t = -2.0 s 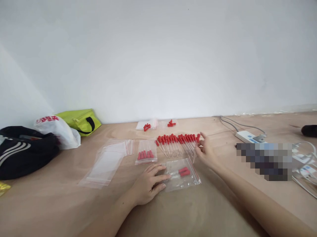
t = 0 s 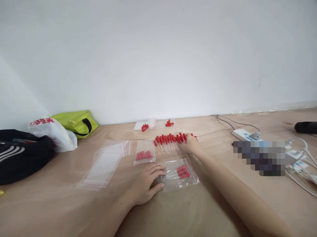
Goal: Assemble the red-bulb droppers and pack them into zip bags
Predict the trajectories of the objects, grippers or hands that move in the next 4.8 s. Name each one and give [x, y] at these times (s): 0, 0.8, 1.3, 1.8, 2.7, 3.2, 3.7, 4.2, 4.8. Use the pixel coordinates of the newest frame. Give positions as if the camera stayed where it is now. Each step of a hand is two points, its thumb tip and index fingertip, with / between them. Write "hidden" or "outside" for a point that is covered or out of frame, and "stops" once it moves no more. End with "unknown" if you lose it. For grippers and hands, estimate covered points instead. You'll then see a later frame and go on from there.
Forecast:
red-bulb dropper: [190, 140] [194, 155] [182, 169] [178, 170] [178, 170] [178, 170] hidden hidden hidden
red-bulb dropper: hidden hidden hidden [198, 145] [202, 152] [209, 150] [194, 157] [180, 167] [177, 168]
left hand: [163, 185]/[167, 177] [164, 185]/[167, 180] [163, 184]/[167, 174] [162, 185]/[170, 178] [162, 185]/[170, 178] [162, 185]/[170, 177] [162, 184]/[170, 174] [163, 185]/[168, 170] [162, 184]/[171, 176]
right hand: [185, 143]/[184, 138] [195, 151]/[199, 152] [185, 167]/[186, 166] [197, 148]/[197, 148] [199, 151]/[207, 145] [209, 147]/[213, 145] [198, 153]/[199, 152] [184, 163]/[182, 165] [183, 164]/[186, 167]

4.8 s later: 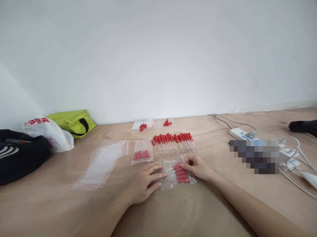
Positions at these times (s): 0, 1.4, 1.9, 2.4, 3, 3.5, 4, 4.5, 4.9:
clear zip bag: [176, 173] [203, 145] stops
clear zip bag: [97, 171] hidden [180, 196] [174, 194] [166, 179] [166, 179] [166, 179] [168, 177] [170, 177]
right hand: [180, 164]/[184, 167] [203, 145]/[209, 140] [189, 158]/[186, 155] [179, 169]/[181, 169] [184, 176]/[184, 179] [185, 178]/[182, 180] [184, 183]/[178, 183] [185, 204]/[172, 188] [187, 180]/[185, 179]

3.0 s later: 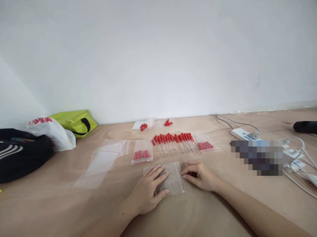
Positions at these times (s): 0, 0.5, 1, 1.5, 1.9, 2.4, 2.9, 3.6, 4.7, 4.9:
clear zip bag: [165, 179] [165, 179] [165, 179] [167, 177] [170, 177] [170, 176] [171, 176] stops
red-bulb dropper: hidden hidden hidden hidden hidden [178, 140] [198, 148] [176, 167] [172, 174] [172, 174]
red-bulb dropper: hidden hidden hidden hidden hidden hidden hidden hidden [185, 142] [199, 151]
left hand: [167, 192]/[170, 173] [167, 192]/[170, 174] [167, 192]/[170, 174] [164, 186]/[166, 167] [159, 179]/[164, 171] [159, 180]/[164, 172] [160, 186]/[165, 172] [160, 184]/[163, 171] [159, 187]/[161, 180] [159, 186]/[162, 180]
right hand: [184, 176]/[184, 179] [185, 178]/[182, 180] [183, 183]/[178, 183] [184, 205]/[172, 188] [186, 180]/[185, 180] [180, 142]/[179, 139] [194, 148]/[201, 138] [183, 169]/[183, 166] [186, 145]/[185, 136] [197, 148]/[202, 140]

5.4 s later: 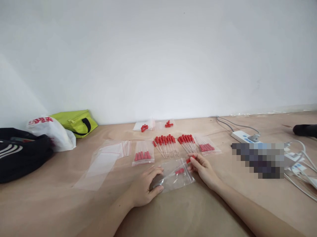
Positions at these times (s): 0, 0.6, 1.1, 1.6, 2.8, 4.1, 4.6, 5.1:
red-bulb dropper: [187, 161] [175, 174] [175, 171] [175, 171] hidden hidden hidden hidden
red-bulb dropper: hidden hidden [181, 145] [198, 148] [175, 169] stops
red-bulb dropper: hidden hidden hidden hidden hidden [199, 149] [196, 157] [189, 163]
left hand: [161, 188]/[165, 178] [161, 188]/[165, 173] [162, 189]/[169, 179] [162, 189]/[170, 176] stops
right hand: [191, 157]/[190, 157] [184, 164]/[187, 173] [184, 146]/[182, 145] [195, 149]/[199, 138] [185, 170]/[186, 170] [196, 149]/[202, 138] [193, 155]/[198, 149] [192, 160]/[193, 158]

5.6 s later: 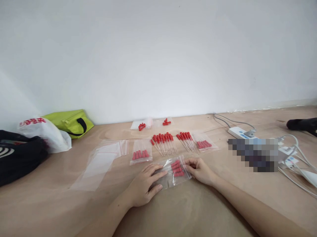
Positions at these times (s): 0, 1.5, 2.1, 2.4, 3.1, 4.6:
clear zip bag: [171, 172] [173, 173] [173, 173] [172, 173] [172, 173] [174, 157]
red-bulb dropper: hidden [196, 155] [195, 159] [190, 163] [176, 174] hidden
right hand: [182, 167]/[181, 171] [194, 154]/[201, 146] [194, 157]/[197, 153] [193, 159]/[195, 158] [184, 172]/[186, 176] [189, 155]/[188, 159]

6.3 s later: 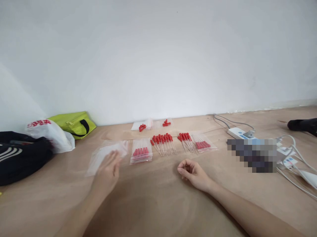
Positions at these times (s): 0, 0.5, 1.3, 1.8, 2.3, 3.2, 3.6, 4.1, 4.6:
clear zip bag: [110, 157] [166, 177] [168, 177] [167, 176] [167, 176] [172, 175] stops
red-bulb dropper: hidden [175, 143] [194, 154] [182, 165] [175, 176] stops
red-bulb dropper: hidden hidden [176, 143] [176, 143] [176, 143] [176, 143] [181, 138] [194, 155] [183, 164]
left hand: [120, 162]/[124, 155] [168, 188]/[171, 176] [167, 189]/[171, 176] [167, 189]/[171, 171] [166, 188]/[172, 172] [160, 188]/[166, 181] [161, 187]/[166, 181] [161, 188]/[167, 179] [160, 188]/[165, 170]
right hand: [178, 169]/[180, 171] [176, 145]/[173, 144] [189, 156]/[197, 143] [183, 166]/[185, 163] [181, 178]/[183, 175] [180, 146]/[179, 144] [181, 142]/[183, 131] [192, 153]/[198, 149] [184, 166]/[188, 163]

